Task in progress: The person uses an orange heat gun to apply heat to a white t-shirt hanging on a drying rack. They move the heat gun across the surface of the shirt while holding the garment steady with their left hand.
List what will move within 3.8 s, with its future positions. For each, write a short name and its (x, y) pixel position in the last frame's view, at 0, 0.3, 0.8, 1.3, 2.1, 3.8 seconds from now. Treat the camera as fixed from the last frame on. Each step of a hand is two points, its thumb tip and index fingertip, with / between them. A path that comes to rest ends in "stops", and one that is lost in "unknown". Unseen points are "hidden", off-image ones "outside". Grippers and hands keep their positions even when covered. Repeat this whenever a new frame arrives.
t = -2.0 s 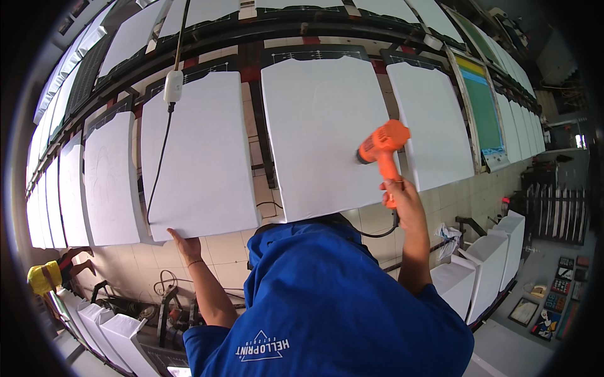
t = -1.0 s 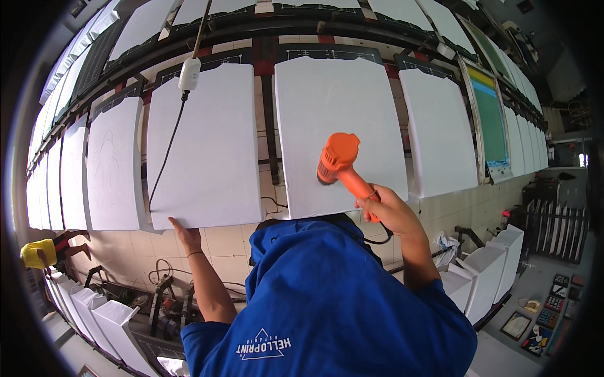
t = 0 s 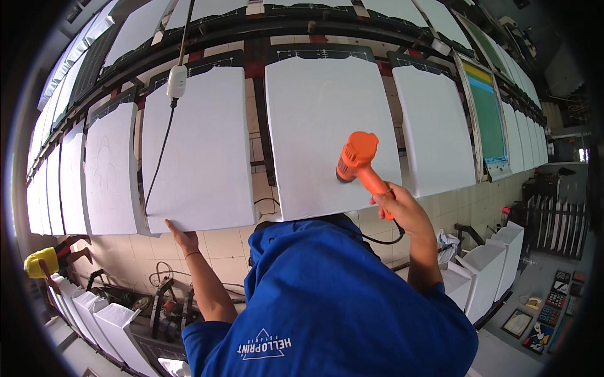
orange heat gun: (358, 157) (364, 137) (373, 144) (383, 149) (399, 144) (409, 138)
left hand: (166, 222)/(173, 211) (166, 222)/(175, 215) (199, 203)/(181, 200) (306, 173)/(294, 153) (323, 142)/(312, 123) (332, 174)/(332, 152)
right hand: (376, 194)/(371, 191) (376, 178)/(371, 174) (387, 182)/(381, 179) (399, 182)/(392, 182) (412, 179)/(403, 176) (417, 172)/(408, 170)

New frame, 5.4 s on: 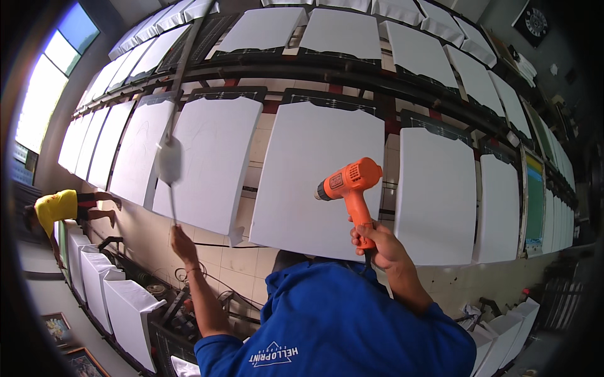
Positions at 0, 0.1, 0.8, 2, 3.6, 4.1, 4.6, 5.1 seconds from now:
orange heat gun: (352, 183) (340, 176) (366, 111) (363, 108) (374, 132) (362, 143) (373, 144) (347, 125)
power cord with white socket box: (169, 160) (155, 142) (137, 141) (208, 109) (202, 79) stops
left hand: (178, 225)/(181, 228) (163, 220)/(165, 223) (138, 191)/(139, 194) (164, 175)/(160, 171) (54, 212)/(53, 206) (302, 275)/(353, 243) (277, 337)/(307, 335) (184, 192)/(181, 185)
right hand: (362, 226)/(353, 221) (354, 219)/(346, 215) (370, 133)/(369, 145) (363, 133)/(364, 143) (369, 161)/(369, 170) (364, 176)/(365, 184) (370, 178)/(371, 185) (348, 158)/(350, 167)

